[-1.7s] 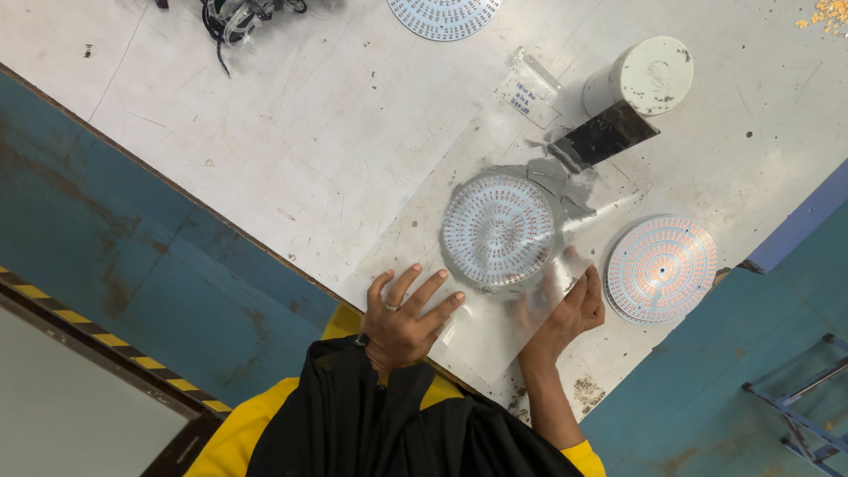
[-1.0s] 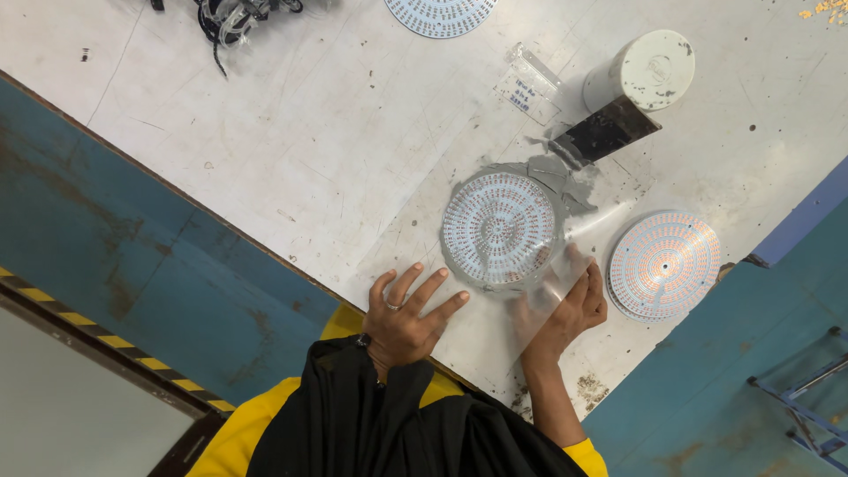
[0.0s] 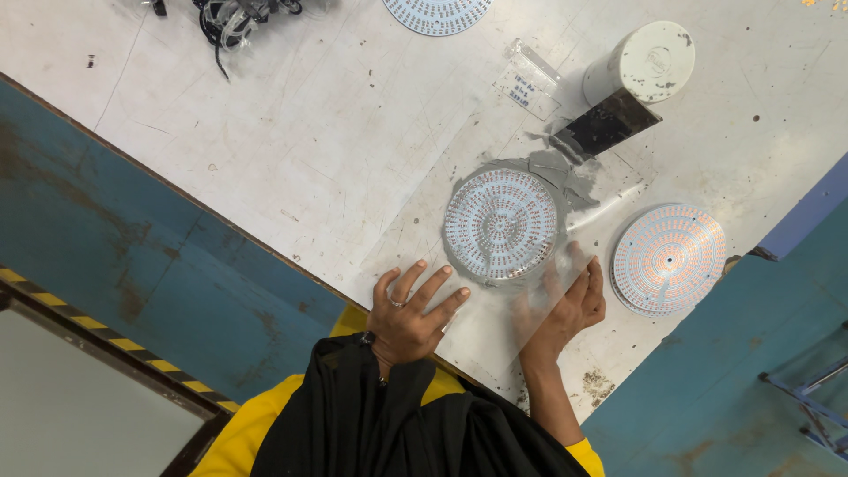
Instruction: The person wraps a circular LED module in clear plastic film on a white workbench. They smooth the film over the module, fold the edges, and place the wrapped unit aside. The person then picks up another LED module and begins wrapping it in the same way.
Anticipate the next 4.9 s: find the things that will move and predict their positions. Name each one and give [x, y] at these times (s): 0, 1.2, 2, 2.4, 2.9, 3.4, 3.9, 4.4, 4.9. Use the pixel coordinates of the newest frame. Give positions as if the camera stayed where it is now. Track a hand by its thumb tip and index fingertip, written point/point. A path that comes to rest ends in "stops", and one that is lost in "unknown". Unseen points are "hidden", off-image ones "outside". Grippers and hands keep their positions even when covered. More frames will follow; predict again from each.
clear plastic film sheet: [501, 229] [507, 235] [513, 241] [512, 242] [474, 228] [477, 226] [473, 224] stops
left hand: [451, 310]/[466, 292] [461, 317]/[472, 297] [469, 322]/[481, 302] [471, 323]/[481, 303] [437, 317]/[448, 296] [426, 309]/[441, 290] [424, 311]/[438, 289] [422, 311]/[437, 289] [420, 308]/[430, 292]
right hand: [523, 282]/[544, 265] [539, 288]/[555, 256] [540, 291]/[564, 263] [540, 291]/[562, 264] [515, 283]/[530, 253] [519, 270]/[554, 242] [501, 270]/[531, 248] [510, 278]/[527, 244] [503, 284]/[542, 254]

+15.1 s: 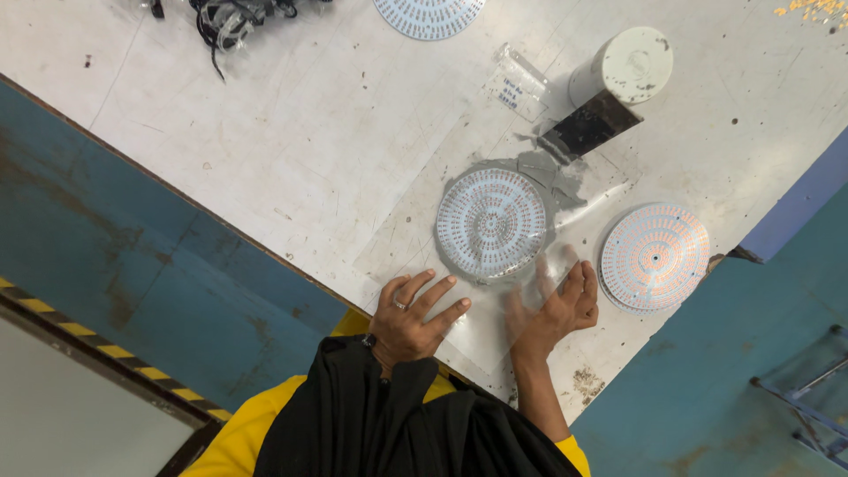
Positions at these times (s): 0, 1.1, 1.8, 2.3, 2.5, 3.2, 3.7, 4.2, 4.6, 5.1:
clear plastic film sheet: [492, 232] [501, 197] [511, 161] [494, 213] [499, 221] [491, 234] [485, 233] stops
left hand: [455, 316]/[465, 301] [468, 254]/[479, 240] [471, 216]/[489, 205] [418, 287]/[439, 273] [425, 300]/[443, 286] [424, 307]/[436, 293] [430, 314]/[442, 292] [429, 303]/[441, 289] stops
right hand: [515, 283]/[537, 257] [533, 255]/[552, 232] [505, 230]/[517, 212] [499, 265]/[542, 217] [500, 280]/[541, 230] [492, 283]/[530, 242] [487, 288]/[552, 243] [482, 280]/[544, 244] [487, 278]/[529, 244] [488, 278]/[532, 243]

